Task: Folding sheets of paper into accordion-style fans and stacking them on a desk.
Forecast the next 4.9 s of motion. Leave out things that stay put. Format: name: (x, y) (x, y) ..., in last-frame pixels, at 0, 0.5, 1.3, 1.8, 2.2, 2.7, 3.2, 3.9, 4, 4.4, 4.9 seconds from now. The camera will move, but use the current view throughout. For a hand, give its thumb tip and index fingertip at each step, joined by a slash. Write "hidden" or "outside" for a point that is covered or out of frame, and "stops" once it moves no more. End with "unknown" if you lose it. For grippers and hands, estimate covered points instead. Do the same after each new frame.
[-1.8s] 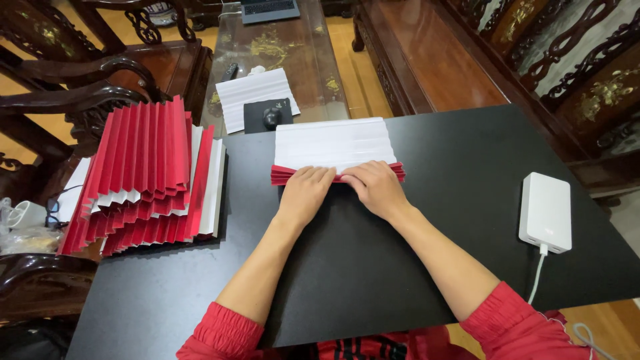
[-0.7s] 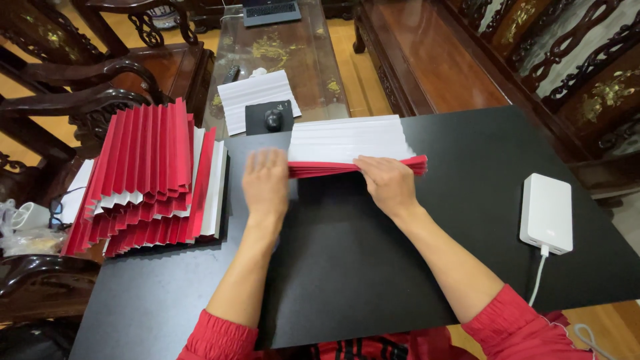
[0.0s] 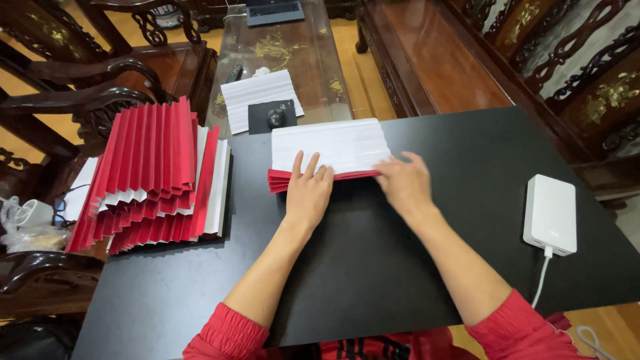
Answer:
red and white pleated paper sheet: (330, 152) (335, 153) (352, 146) (328, 97) (332, 154) (343, 165) (343, 171) (337, 160) (337, 156) stops
left hand: (326, 178)/(329, 169) (329, 182)/(333, 172) (343, 169)/(333, 174) (311, 157)/(318, 134) (339, 187)/(348, 180) (352, 216)/(356, 212) (355, 219)/(364, 209) (351, 199)/(355, 198) (350, 197)/(350, 195) (331, 198)/(326, 196) (305, 194)/(303, 194)
right hand: (380, 175)/(374, 171) (345, 191)/(339, 172) (360, 172)/(351, 164) (324, 205)/(324, 203) (337, 186)/(335, 175) (330, 188)/(333, 175) (323, 164)/(327, 147) (351, 181)/(345, 172) (358, 194)/(349, 187) (366, 197)/(369, 191) (381, 182)/(387, 192)

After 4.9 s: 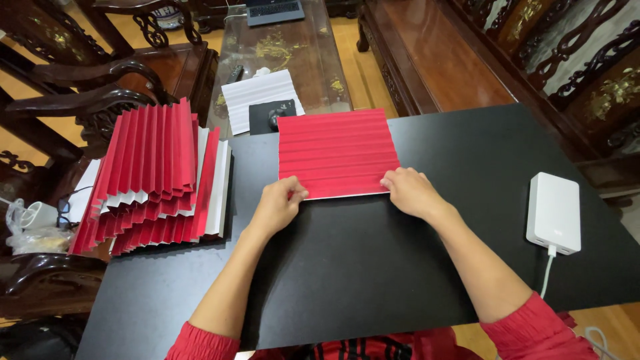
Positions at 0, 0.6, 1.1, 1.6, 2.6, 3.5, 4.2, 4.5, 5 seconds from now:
red and white pleated paper sheet: (336, 154) (336, 151) (338, 149) (340, 151) (346, 151) (339, 151) (315, 154) (328, 155) (350, 142)
left hand: (306, 194)/(304, 194) (314, 195)/(315, 198) (316, 193)/(319, 188) (319, 192)/(321, 187) (317, 188)/(319, 179) (320, 177)/(321, 161) (311, 184)/(318, 181) (319, 188)/(327, 182) (314, 166)/(310, 182)
right hand: (382, 182)/(388, 191) (353, 196)/(343, 190) (348, 193)/(344, 182) (349, 187)/(345, 184) (345, 182)/(343, 181) (348, 183)/(343, 186) (389, 160)/(377, 149) (348, 189)/(336, 182) (361, 174)/(350, 165)

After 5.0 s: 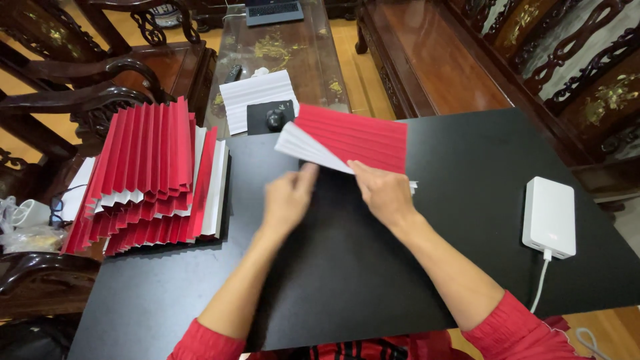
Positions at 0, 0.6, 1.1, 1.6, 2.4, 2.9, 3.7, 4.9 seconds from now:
red and white pleated paper sheet: (350, 144) (314, 118) (330, 157) (332, 157) (336, 158) (335, 155) stops
left hand: (314, 167)/(309, 183) (310, 170)/(319, 150) (336, 191)/(334, 189) (321, 195)/(320, 191) (303, 187)/(303, 192) (317, 191)/(319, 185) (317, 191)/(312, 191) (328, 188)/(327, 181)
right hand: (360, 176)/(350, 167) (328, 197)/(321, 192) (345, 191)/(339, 184) (357, 192)/(361, 188) (364, 191)/(363, 188) (364, 186)/(362, 184) (363, 187)/(363, 180) (347, 181)/(345, 178)

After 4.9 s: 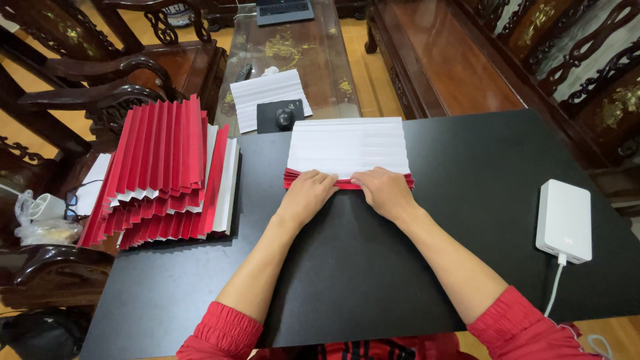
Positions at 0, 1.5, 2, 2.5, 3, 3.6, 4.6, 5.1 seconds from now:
red and white pleated paper sheet: (348, 152) (358, 150) (354, 154) (325, 151) (336, 153) (334, 141) (345, 154) (347, 151)
left hand: (336, 187)/(335, 180) (320, 177)/(324, 177) (344, 193)/(334, 157) (314, 184)/(319, 182) (322, 187)/(328, 183) (339, 168)/(337, 178) (346, 190)/(343, 190) (317, 191)/(315, 187)
right hand: (356, 180)/(353, 178) (358, 180)/(354, 175) (352, 184)/(347, 183) (402, 175)/(387, 168) (359, 183)/(347, 178) (348, 182)/(339, 170) (351, 190)/(349, 184) (365, 191)/(367, 189)

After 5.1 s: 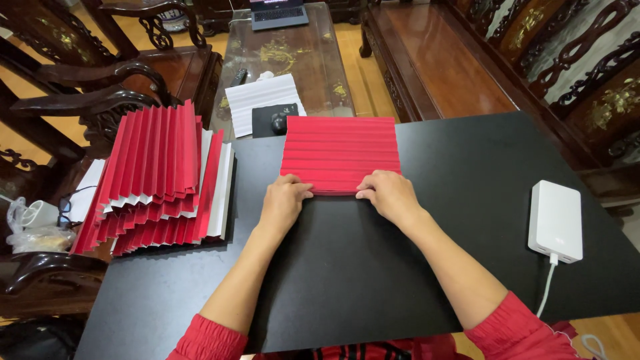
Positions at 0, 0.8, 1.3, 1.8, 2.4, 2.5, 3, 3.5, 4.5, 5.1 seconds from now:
red and white pleated paper sheet: (341, 155) (342, 155) (340, 155) (341, 157) (342, 158) (342, 159) (339, 161) (336, 164) (337, 160) (322, 159)
left hand: (312, 195)/(310, 191) (313, 190)/(310, 186) (317, 194)/(313, 196) (316, 198)/(316, 191) (341, 202)/(339, 192) (345, 201)/(344, 191) (336, 188)/(337, 193) (336, 185)/(339, 181) (329, 185)/(331, 187) (323, 182)/(325, 182)
right hand: (360, 194)/(362, 192) (364, 182)/(364, 181) (365, 183)/(353, 185) (351, 194)/(351, 190) (352, 188)/(349, 186) (352, 186)/(350, 185) (348, 196)/(346, 184) (352, 193)/(345, 183) (359, 184)/(353, 181) (348, 185)/(350, 159)

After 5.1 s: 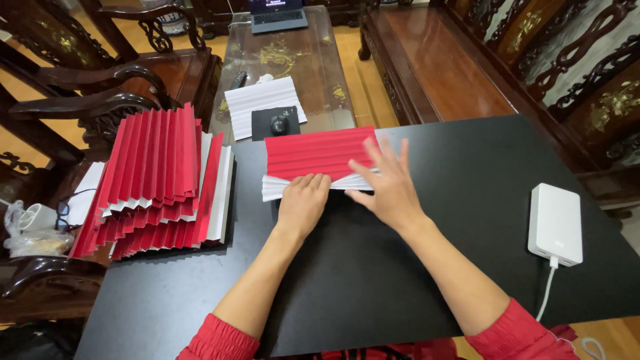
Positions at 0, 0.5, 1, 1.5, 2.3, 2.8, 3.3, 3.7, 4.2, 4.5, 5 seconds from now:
red and white pleated paper sheet: (322, 162) (338, 154) (316, 146) (337, 155) (342, 164) (347, 168) (347, 169) (350, 166) (347, 164) stops
left hand: (322, 185)/(325, 185) (286, 175)/(290, 178) (327, 175)/(324, 186) (329, 189)/(335, 174) (324, 198)/(318, 193) (318, 202)/(313, 198) (319, 201)/(315, 200) (328, 204)/(322, 194) (319, 200)/(325, 189) (334, 200)/(336, 186) (277, 185)/(265, 161)
right hand: (348, 188)/(350, 162) (364, 183)/(358, 181) (339, 194)/(331, 185) (335, 197)/(331, 181) (358, 197)/(360, 191) (364, 201)/(362, 195) (364, 199)/(363, 200) (365, 196)/(365, 199) (350, 199)/(348, 195) (343, 204)/(338, 187) (343, 205)/(338, 187)

